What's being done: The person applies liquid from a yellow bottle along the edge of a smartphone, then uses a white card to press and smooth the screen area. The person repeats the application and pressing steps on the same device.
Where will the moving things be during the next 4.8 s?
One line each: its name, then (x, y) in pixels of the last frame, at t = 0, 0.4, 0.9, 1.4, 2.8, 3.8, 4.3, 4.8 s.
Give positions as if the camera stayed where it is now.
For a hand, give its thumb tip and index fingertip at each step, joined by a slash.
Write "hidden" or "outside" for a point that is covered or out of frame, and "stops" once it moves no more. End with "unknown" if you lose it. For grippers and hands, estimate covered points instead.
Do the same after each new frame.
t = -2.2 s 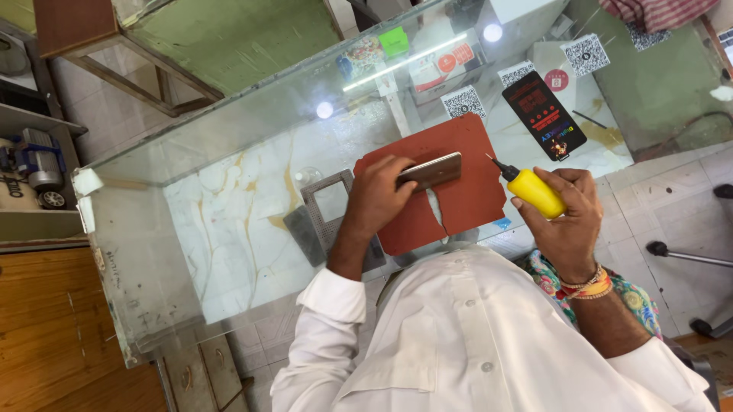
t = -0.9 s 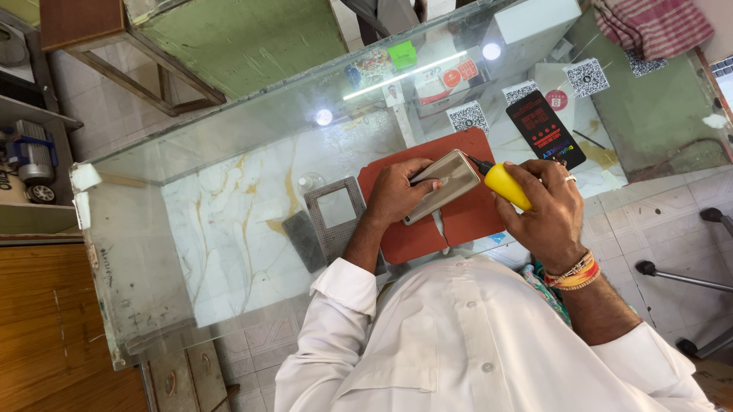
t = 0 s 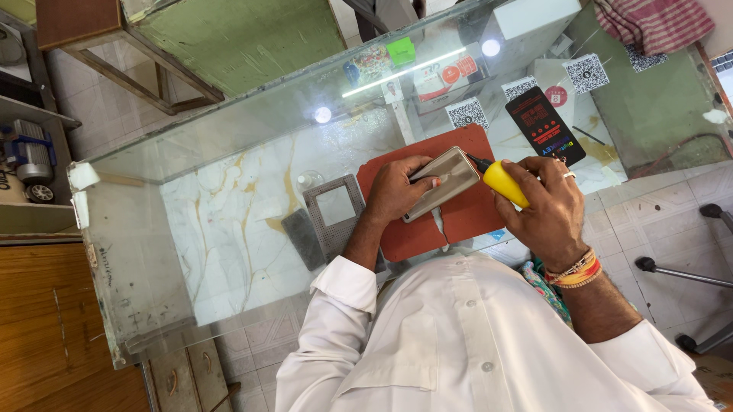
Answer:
gold smartphone: (441, 183) (449, 173) (436, 148) (422, 145) (427, 101) (423, 42) (385, 154) (361, 217)
yellow squeeze bottle: (505, 183) (515, 170) (501, 146) (488, 152) (492, 108) (530, 63) (521, 222) (489, 195)
left hand: (440, 180)/(437, 164) (449, 173)/(446, 158) (436, 144)/(433, 129) (423, 143)/(420, 129) (425, 93)/(426, 82) (422, 32)/(420, 24) (394, 154)/(387, 136) (367, 234)/(367, 202)
right hand: (498, 190)/(504, 161) (511, 182)/(514, 154) (498, 153)/(499, 124) (485, 159)/(486, 131) (488, 111)/(495, 83) (515, 61)/(542, 37) (513, 212)/(541, 206) (473, 181)/(495, 172)

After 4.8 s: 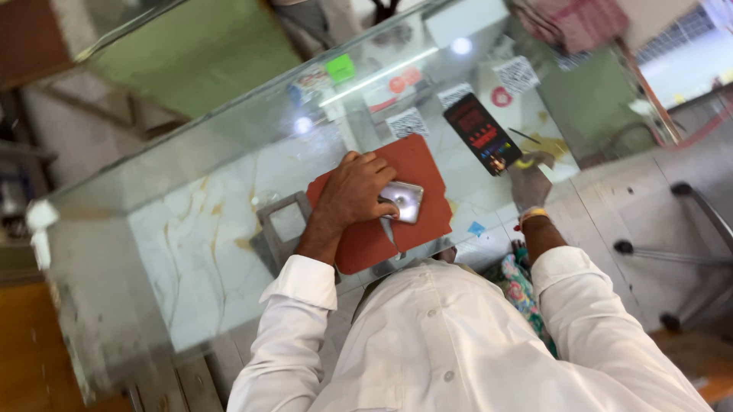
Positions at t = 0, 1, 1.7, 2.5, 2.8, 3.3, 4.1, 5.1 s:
gold smartphone: (387, 199) (418, 226) (407, 241) (351, 267) (353, 265) (371, 250) (397, 235) (398, 250)
yellow squeeze bottle: (525, 164) hidden hidden (515, 225) stops
plastic card with black printed front and white back: (482, 134) (482, 134) (482, 134) (467, 236) (485, 264) (489, 231) (449, 198) (443, 210)
left hand: (396, 217)/(392, 182) (395, 246)/(374, 221) (360, 237)/(352, 214) (337, 248)/(321, 223) (340, 243)/(329, 223) (340, 231)/(338, 223) (357, 213)/(364, 212) (360, 229)/(367, 230)
right hand: (507, 149)/(531, 135) (451, 260)/(457, 215) (412, 265)/(423, 230) (471, 312)/(477, 274) (503, 298)/(517, 294) (439, 283)/(438, 281) (419, 233)/(425, 226) (417, 254)/(420, 246)

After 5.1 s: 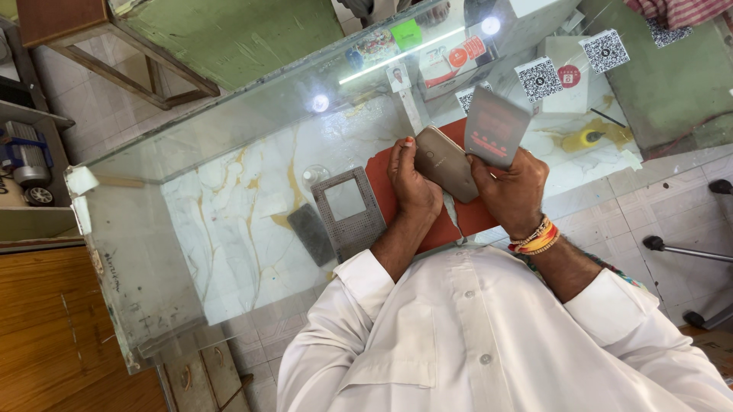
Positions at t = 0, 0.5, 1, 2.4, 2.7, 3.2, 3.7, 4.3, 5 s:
gold smartphone: (447, 165) (435, 173) (432, 178) (419, 203) (421, 207) (418, 215) (419, 217) (419, 227) (422, 239)
plastic card with black printed front and white back: (495, 129) (458, 152) (445, 145) (440, 154) (443, 161) (452, 185) (456, 192) (431, 192) (456, 234)
left hand: (408, 142)/(415, 144) (396, 151)/(404, 155) (393, 154)/(400, 160) (388, 176)/(390, 184) (390, 179)/(392, 186) (388, 187)/(391, 194) (393, 190)/(394, 201) (390, 201)/(391, 213) (391, 211)/(392, 220)
right hand: (474, 158)/(479, 148) (459, 163)/(468, 161) (444, 164)/(448, 151) (437, 196)/(446, 194) (440, 203)/(449, 195) (446, 222)/(452, 213) (441, 220)/(446, 214) (420, 219)/(425, 211) (459, 253)/(469, 240)

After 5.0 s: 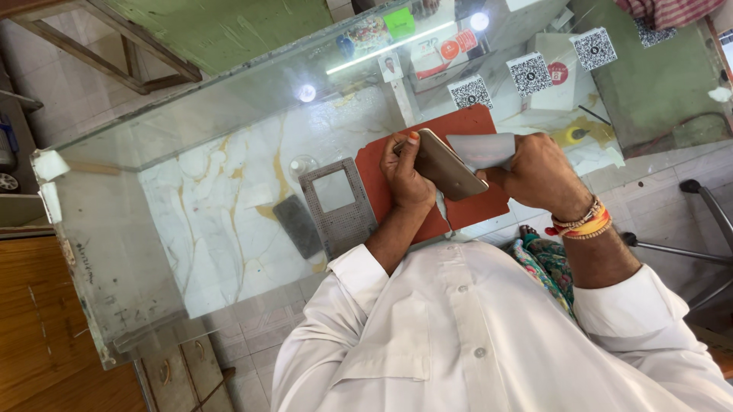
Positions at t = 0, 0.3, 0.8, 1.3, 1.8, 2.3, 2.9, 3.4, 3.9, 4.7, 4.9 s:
gold smartphone: (442, 165) (444, 165) (448, 171) (451, 170) (456, 171) (453, 178) (456, 174) (465, 173) (471, 178) (464, 188) (465, 194)
plastic card with black printed front and white back: (482, 150) (490, 155) (499, 153) (489, 161) (512, 152) (495, 179) (510, 165) (520, 163) (521, 174) (477, 215) (478, 230)
left hand: (410, 134)/(411, 146) (414, 134)/(414, 146) (429, 142)/(419, 153) (435, 138)/(423, 152) (441, 142)/(431, 150) (437, 149)/(429, 156) (444, 144)/(429, 148) (468, 144)/(437, 143) (471, 149)/(444, 149) (469, 200)/(466, 190) (467, 202)/(465, 192)
right hand: (481, 177)/(491, 164) (487, 184)/(494, 169) (488, 185)/(496, 173) (487, 186)/(501, 174) (484, 176)/(491, 168) (475, 182)/(471, 169) (496, 193)/(507, 182) (509, 198)/(526, 190) (512, 205)/(523, 196) (510, 201)/(493, 189) (501, 209)/(490, 194)

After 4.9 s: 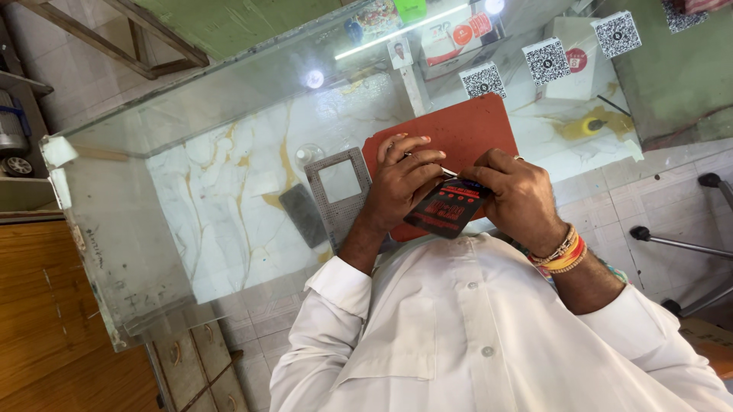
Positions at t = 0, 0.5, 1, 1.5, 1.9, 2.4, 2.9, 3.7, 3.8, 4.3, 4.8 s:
gold smartphone: (441, 173) (438, 192) (443, 194) (446, 185) (449, 186) (441, 182) (418, 183) (430, 146) (434, 144) (419, 121) (428, 114)
plastic card with black printed front and white back: (448, 208) (442, 239) (504, 183) (459, 200) (459, 178) (534, 142) (533, 136) (523, 70) stops
left hand: (443, 182)/(441, 171) (441, 198)/(440, 192) (448, 204)/(440, 198) (447, 191)/(444, 186) (455, 191)/(448, 180) (449, 188)/(445, 181) (415, 183)/(411, 168) (436, 173)/(425, 101) (436, 169)/(429, 97) (446, 153)/(409, 89) (412, 131)/(333, 74)
right hand: (475, 189)/(464, 173) (470, 212)/(460, 194) (488, 205)/(489, 195) (484, 203)/(481, 195) (484, 192)/(488, 188) (503, 179)/(506, 170) (523, 171)/(566, 140) (467, 158)/(447, 157) (468, 158)/(446, 161) (463, 145)/(459, 127) (460, 131)/(474, 126)

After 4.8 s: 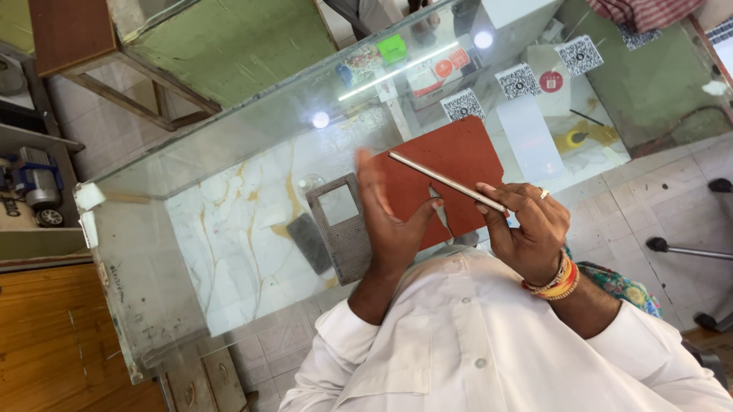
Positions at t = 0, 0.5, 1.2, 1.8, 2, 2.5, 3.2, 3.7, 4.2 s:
gold smartphone: (448, 182) (430, 189) (461, 140) (548, 182) (589, 182) (610, 163) (589, 187) (587, 173) (561, 138)
small metal pin: hidden hidden hidden hidden hidden hidden hidden (616, 153) (606, 165)
left hand: (434, 199)/(360, 154) (442, 196)/(433, 160) (476, 149)/(462, 107) (565, 189)/(553, 158) (605, 190)/(603, 164) (627, 167)/(629, 148) (606, 200)/(604, 176) (599, 179)/(602, 162) (584, 136)/(565, 130)
right hand: (479, 196)/(492, 192) (470, 236)/(494, 209) outside (625, 128)/(619, 127) (644, 128)/(636, 127) (646, 125)/(652, 117) outside (625, 156)/(626, 152) (615, 173)/(618, 163)

